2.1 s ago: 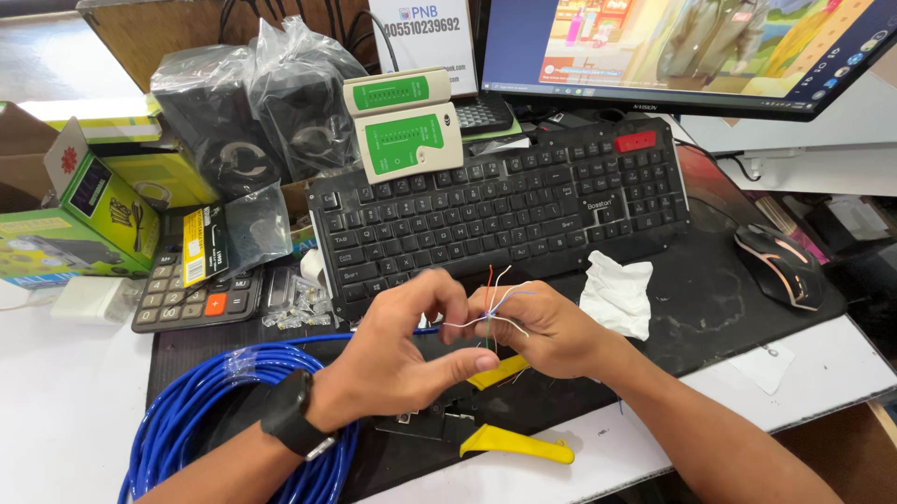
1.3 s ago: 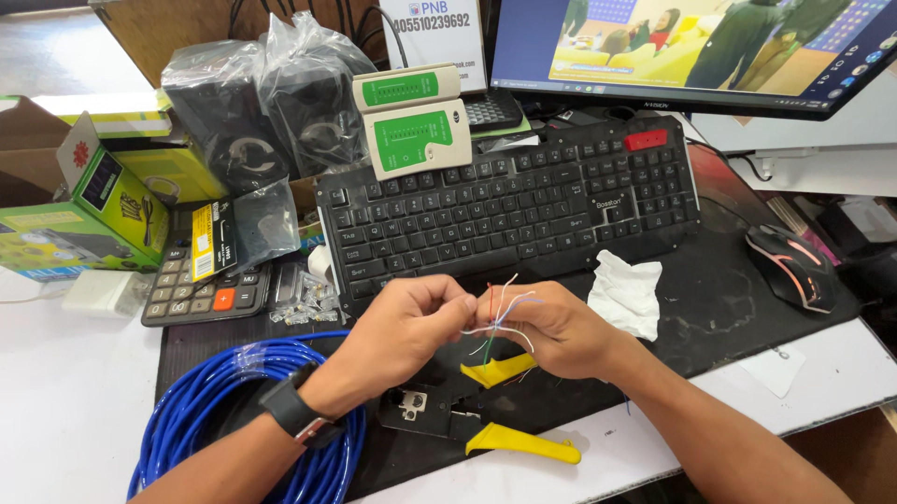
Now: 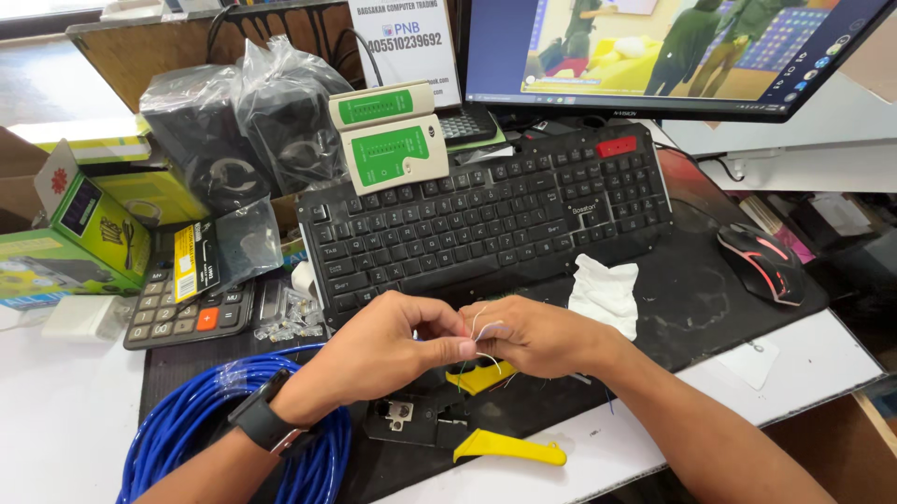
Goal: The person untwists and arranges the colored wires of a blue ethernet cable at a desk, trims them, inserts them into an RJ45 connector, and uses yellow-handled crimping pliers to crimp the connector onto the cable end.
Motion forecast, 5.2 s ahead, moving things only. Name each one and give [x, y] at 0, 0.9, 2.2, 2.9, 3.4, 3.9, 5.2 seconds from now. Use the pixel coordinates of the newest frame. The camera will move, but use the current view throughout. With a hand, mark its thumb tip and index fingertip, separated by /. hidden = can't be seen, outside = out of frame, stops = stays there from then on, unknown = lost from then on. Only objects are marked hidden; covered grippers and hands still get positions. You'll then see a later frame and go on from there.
blue ethernet cable with stripped end: [474, 340] [482, 331] [489, 326] [469, 311] [481, 312] [476, 317] [469, 331]
left hand: [470, 350]/[467, 350] [469, 327]/[472, 332] [483, 328]/[473, 320] [469, 314]/[472, 321] [468, 313]/[469, 316] [459, 319]/[475, 308] [468, 349]/[462, 353]
right hand: [479, 350]/[476, 356] [504, 299]/[480, 296] [489, 298]/[490, 273] [474, 313]/[481, 306] [489, 293]/[493, 294] [494, 311]/[480, 303] [468, 314]/[467, 323]

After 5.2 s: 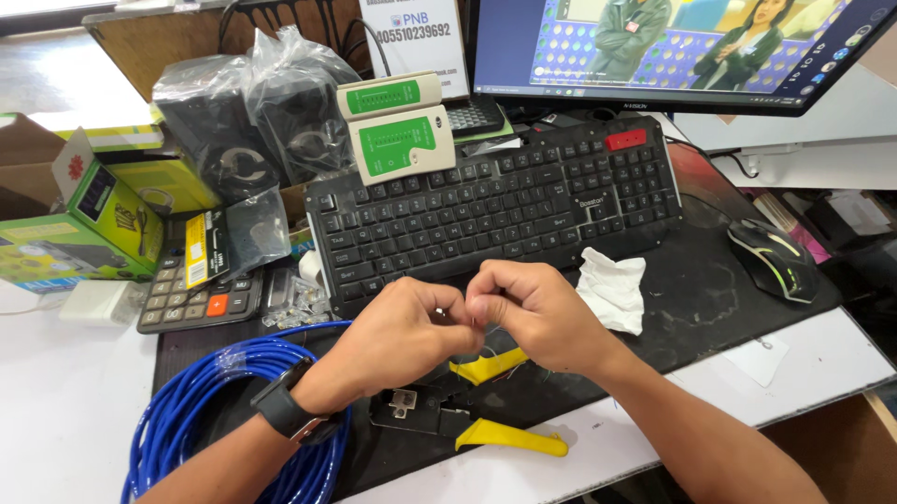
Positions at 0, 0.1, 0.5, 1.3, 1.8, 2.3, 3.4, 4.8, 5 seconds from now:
blue ethernet cable with stripped end: [474, 322] [473, 310] [472, 287] [476, 291] [478, 294] [474, 292] [484, 301] [477, 286] [485, 297]
left hand: [472, 340]/[467, 345] [476, 329]/[475, 332] [464, 277]/[465, 291] [465, 283]/[472, 296] [467, 285]/[472, 297] [460, 277]/[467, 290] [489, 318]/[485, 316] [466, 282]/[469, 293] [482, 309]/[476, 314]
right hand: [473, 305]/[472, 315] [478, 291]/[476, 294] [515, 255]/[518, 261] [504, 280]/[506, 277] [521, 272]/[508, 265] [504, 330]/[498, 300] [493, 290]/[500, 292] [493, 289]/[495, 281] [501, 287]/[503, 299]

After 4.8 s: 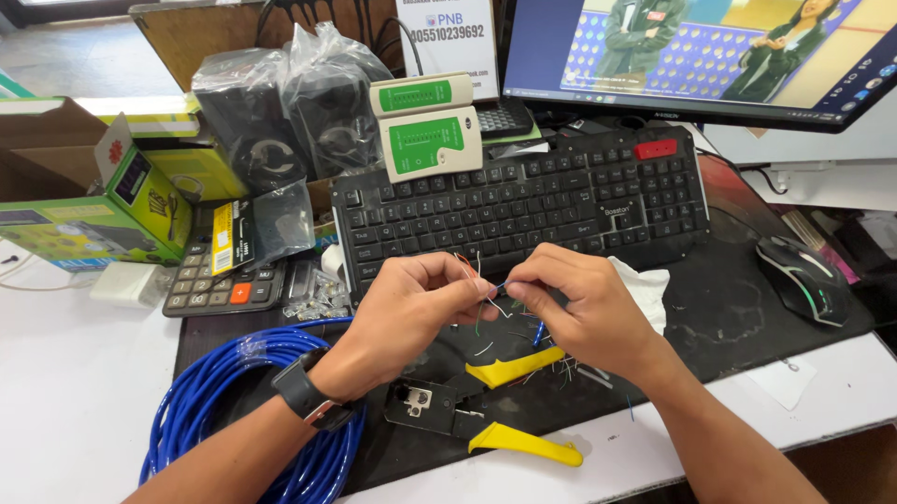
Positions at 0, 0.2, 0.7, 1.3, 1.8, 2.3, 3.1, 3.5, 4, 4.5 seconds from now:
blue ethernet cable with stripped end: [495, 288] [503, 300] [498, 285] [483, 283] [502, 293] [489, 285] [496, 282] [507, 292] [490, 289] [478, 276]
left hand: [485, 284]/[487, 295] [499, 312]/[493, 317] [493, 299]/[486, 288] [475, 274]/[472, 277] [502, 302]/[500, 304] [485, 279]/[492, 296] [484, 276]/[492, 286] [506, 303]/[503, 313] [488, 285]/[492, 301] [475, 273]/[479, 290]
right hand: [511, 292]/[514, 285] [519, 291]/[520, 303] [512, 280]/[511, 295] [505, 286]/[511, 311] [524, 281]/[515, 302] [509, 324]/[511, 300] [517, 281]/[523, 278] [525, 277]/[526, 278] [491, 322]/[485, 313] [482, 315]/[470, 299]

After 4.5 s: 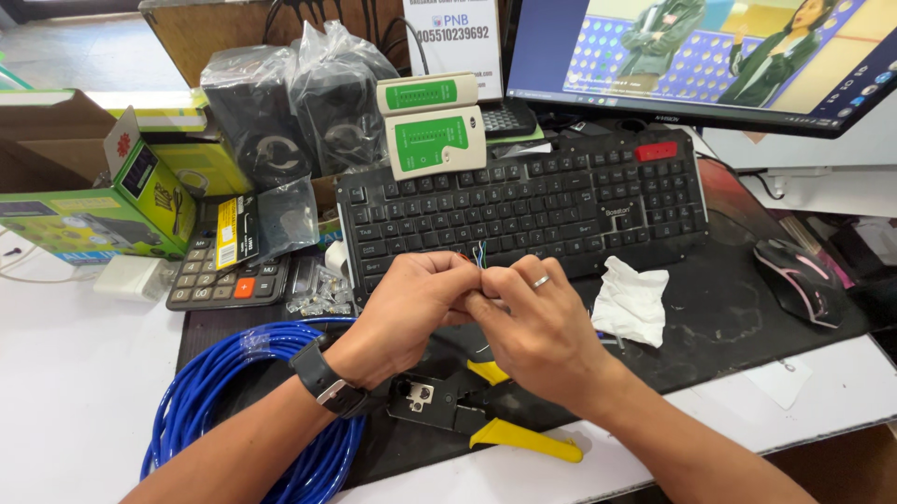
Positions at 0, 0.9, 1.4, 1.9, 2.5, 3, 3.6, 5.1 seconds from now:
blue ethernet cable with stripped end: [479, 274] [506, 281] [492, 295] [485, 273] [485, 275] [519, 299] [508, 277] [514, 281]
left hand: [477, 272]/[481, 289] [504, 296]/[499, 286] [492, 310]/[488, 317] [481, 271]/[485, 286] [484, 265]/[484, 279] [474, 323]/[511, 295] [499, 279]/[508, 288] [511, 296]/[502, 298]
right hand: [484, 313]/[472, 297] [520, 277]/[521, 278] [502, 291]/[502, 293] [468, 322]/[460, 292] [496, 297]/[497, 283] [520, 286]/[521, 297] [529, 275]/[527, 281] [538, 279]/[540, 245]

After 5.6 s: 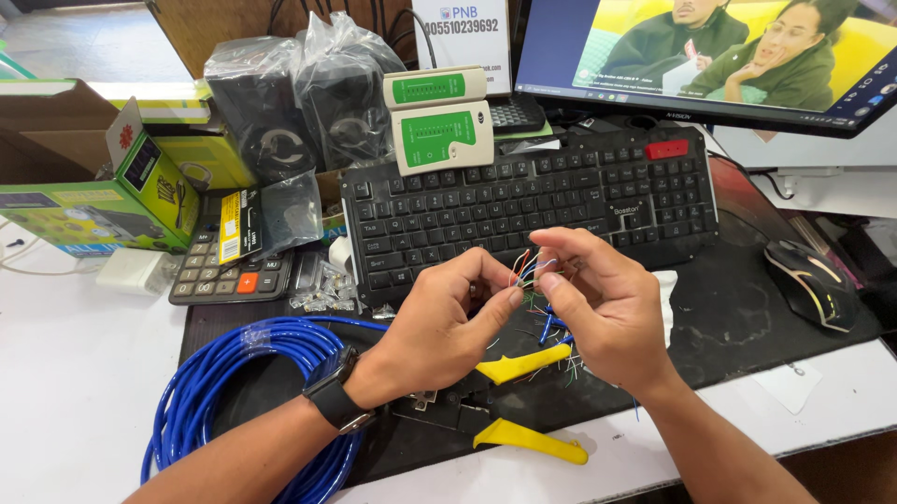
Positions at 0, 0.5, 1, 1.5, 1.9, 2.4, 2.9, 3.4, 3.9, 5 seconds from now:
right hand: [549, 283]/[539, 243] [547, 284]/[543, 244] [541, 279]/[547, 247] [540, 280]/[542, 236] [533, 277]/[543, 258] [544, 277]/[542, 256] [540, 277]/[545, 255] [544, 280]/[542, 266] [535, 281]/[538, 270] [541, 282]/[545, 243]

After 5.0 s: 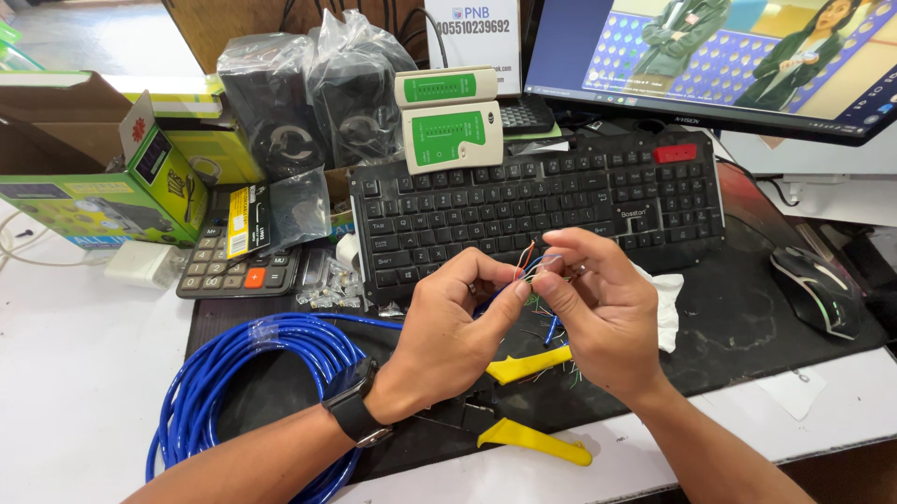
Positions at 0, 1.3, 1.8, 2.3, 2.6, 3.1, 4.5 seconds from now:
blue ethernet cable with stripped end: [526, 277] [516, 279] [513, 287] [527, 290] [528, 293] [518, 284] [499, 279]
left hand: [525, 292]/[517, 285] [514, 292]/[508, 290] [508, 299]/[503, 305] [523, 301]/[513, 303] [528, 307]/[520, 297] [516, 296]/[509, 296] [495, 278]/[501, 286]
right hand: [546, 283]/[551, 243] [529, 282]/[525, 286] [536, 296]/[535, 299] [540, 284]/[543, 289] [541, 282]/[541, 288] [547, 287]/[547, 268] [504, 319]/[516, 319]

